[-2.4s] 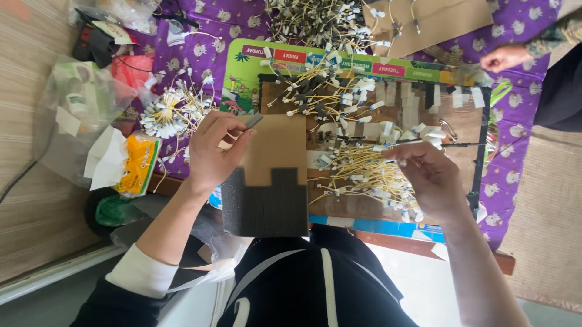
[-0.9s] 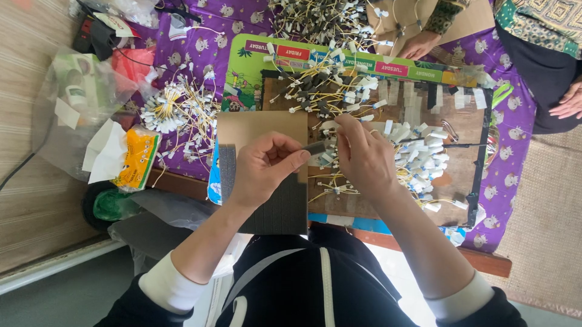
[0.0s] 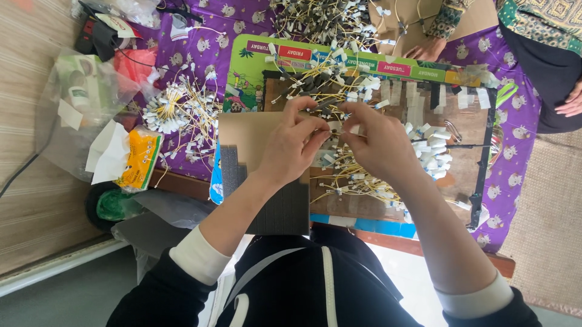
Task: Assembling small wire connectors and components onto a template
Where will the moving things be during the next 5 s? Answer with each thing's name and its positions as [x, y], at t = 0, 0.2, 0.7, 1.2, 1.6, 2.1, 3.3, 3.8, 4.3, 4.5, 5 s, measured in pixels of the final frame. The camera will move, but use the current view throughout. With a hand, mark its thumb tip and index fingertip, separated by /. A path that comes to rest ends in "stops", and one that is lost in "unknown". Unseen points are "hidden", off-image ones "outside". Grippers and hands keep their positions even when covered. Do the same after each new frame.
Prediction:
gray foam strip: [331, 133] [332, 135] [344, 146] [346, 146] [346, 146] [353, 143] [357, 159] [363, 175] hidden hidden hidden
yellow wire with white connectors: [343, 133] [348, 136] [355, 140] [358, 141] [358, 140] [359, 141] [366, 162] [370, 178] [379, 219] hidden hidden
left hand: [325, 132]/[326, 131] [326, 132]/[324, 131] [341, 156]/[334, 151] [342, 156]/[337, 154] [343, 155]/[336, 154] [353, 140]/[338, 147] [363, 169]/[355, 129] [361, 188]/[377, 136] [362, 204]/[381, 200] [327, 107]/[341, 92] [277, 155]/[284, 143]
right hand: [346, 136]/[339, 109] [359, 140]/[356, 136] [363, 146]/[358, 135] [362, 146]/[357, 137] [363, 146]/[359, 137] [362, 146]/[357, 140] [373, 168]/[373, 169] [375, 180]/[372, 183] [363, 206]/[355, 211] [410, 178]/[403, 175] [385, 167]/[384, 170]

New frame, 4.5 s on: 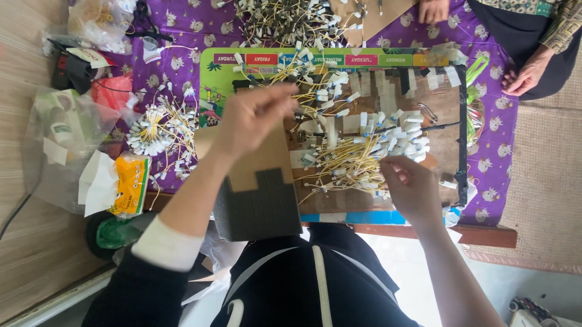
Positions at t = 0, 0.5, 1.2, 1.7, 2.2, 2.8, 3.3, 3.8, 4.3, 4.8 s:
gray foam strip: hidden hidden hidden [275, 178] [286, 162] [316, 141] [319, 143] [322, 159] [320, 154] hidden
yellow wire with white connectors: hidden hidden [379, 159] [356, 166] [316, 136] [325, 135] [328, 135] [329, 153] [328, 157] [328, 160]
left hand: [288, 110]/[298, 93] [255, 163]/[260, 149] [271, 190]/[275, 178] [278, 184]/[268, 177] [287, 169]/[279, 166] [319, 146]/[310, 150] [314, 143]/[317, 163] [317, 151]/[329, 142] [292, 135]/[311, 123] [323, 164]/[336, 151]
right hand: [386, 166]/[379, 164] [364, 159]/[364, 161] [378, 160]/[379, 164] [358, 163]/[351, 163] [318, 138]/[320, 139] [330, 139]/[321, 127] [334, 133]/[328, 134] [331, 148]/[329, 154] [336, 158]/[332, 158] [335, 157]/[328, 158]

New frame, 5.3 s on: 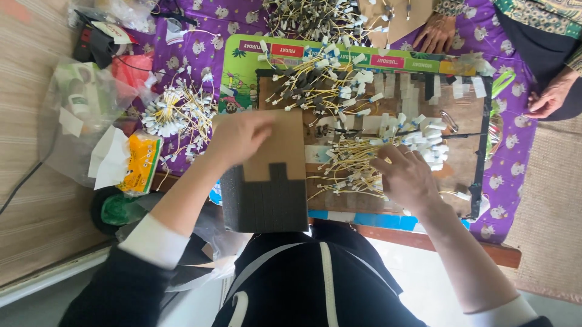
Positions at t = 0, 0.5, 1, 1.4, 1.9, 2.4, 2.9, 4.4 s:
gray foam strip: hidden hidden [278, 170] [301, 156] [336, 138] [342, 134] [344, 127] hidden
yellow wire with white connectors: hidden [377, 152] [356, 135] [342, 131] [347, 132] [347, 133] [353, 137] hidden
left hand: [269, 134]/[278, 119] [272, 177]/[282, 167] [282, 175]/[270, 167] [298, 163]/[289, 160] [336, 146]/[328, 147] [344, 129]/[329, 142] [312, 109]/[348, 133] [286, 96]/[288, 79]
right hand: [386, 167]/[373, 166] [392, 157]/[375, 161] [359, 138]/[356, 134] [355, 135]/[350, 136] [355, 140]/[349, 121] [353, 138]/[346, 127] [361, 137]/[357, 138] [372, 166]/[361, 167]

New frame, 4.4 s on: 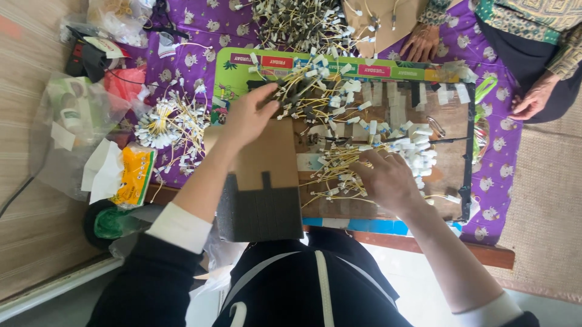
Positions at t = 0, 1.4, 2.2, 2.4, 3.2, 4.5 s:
gray foam strip: hidden [275, 160] [333, 139] [336, 140] [338, 158] hidden
yellow wire with white connectors: hidden [331, 138] [341, 138] [340, 140] [346, 157] hidden
left hand: [278, 104]/[279, 88] [277, 169]/[268, 168] [333, 141]/[324, 147] [333, 138]/[321, 147] [344, 165]/[335, 137] [265, 186]/[275, 174]
right hand: [364, 171]/[353, 172] [338, 142]/[334, 137] [342, 143]/[337, 132] [346, 141]/[339, 140] [353, 158]/[350, 160] [371, 177]/[368, 177]

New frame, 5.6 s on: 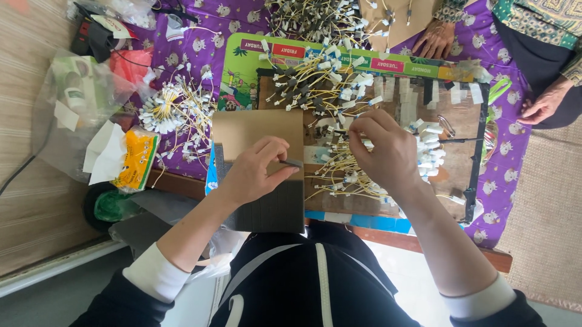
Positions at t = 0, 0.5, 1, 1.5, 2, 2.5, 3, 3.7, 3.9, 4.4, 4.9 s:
gray foam strip: [291, 163] [317, 156] [339, 137] [340, 137] [345, 134] [344, 133] [341, 155] [349, 166] hidden hidden hidden
yellow wire with white connectors: [347, 133] [341, 132] [348, 132] [349, 133] [350, 133] [353, 134] [349, 155] [353, 167] hidden hidden hidden
left hand: [294, 168]/[281, 163] [319, 164]/[307, 156] [339, 145]/[330, 148] [339, 145]/[332, 150] [343, 134]/[332, 147] [325, 126]/[350, 150] [347, 169]/[346, 138] [353, 172]/[368, 153] [315, 94]/[318, 82] [220, 159]/[230, 150] [223, 169]/[217, 159]
right hand: [351, 132]/[348, 133] [343, 135]/[342, 133] [352, 138]/[349, 132] [352, 136]/[349, 132] [355, 138]/[351, 134] [358, 132]/[355, 133] [355, 157]/[352, 157] [361, 169]/[355, 174] [409, 136]/[404, 134] [392, 171]/[380, 174] [350, 135]/[340, 133]

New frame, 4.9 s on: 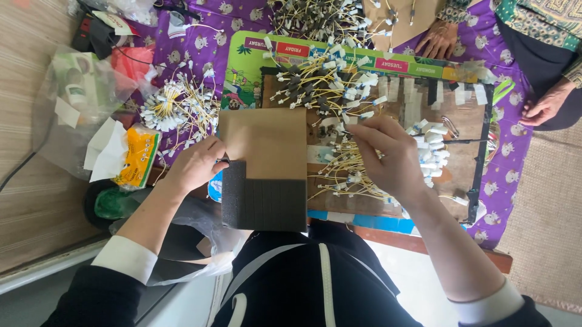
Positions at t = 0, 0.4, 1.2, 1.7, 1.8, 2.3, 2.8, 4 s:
gray foam strip: [224, 158] [216, 164] [343, 136] [351, 133] [349, 132] [354, 145] [358, 141] hidden
yellow wire with white connectors: [347, 134] [337, 131] [352, 133] [356, 134] [355, 133] [362, 144] [361, 150] hidden
left hand: [225, 166]/[219, 156] [223, 166]/[210, 160] [344, 145]/[333, 146] [349, 133]/[335, 145] [348, 134]/[339, 147] [344, 124]/[359, 135] [338, 131]/[347, 116] [352, 117]/[360, 113]
right hand: [355, 134]/[345, 131] [343, 129]/[335, 129] [358, 138]/[354, 131] [357, 137]/[355, 134] [358, 135]/[355, 133] [369, 145]/[367, 145] [370, 150]/[366, 151] [411, 127]/[398, 117]

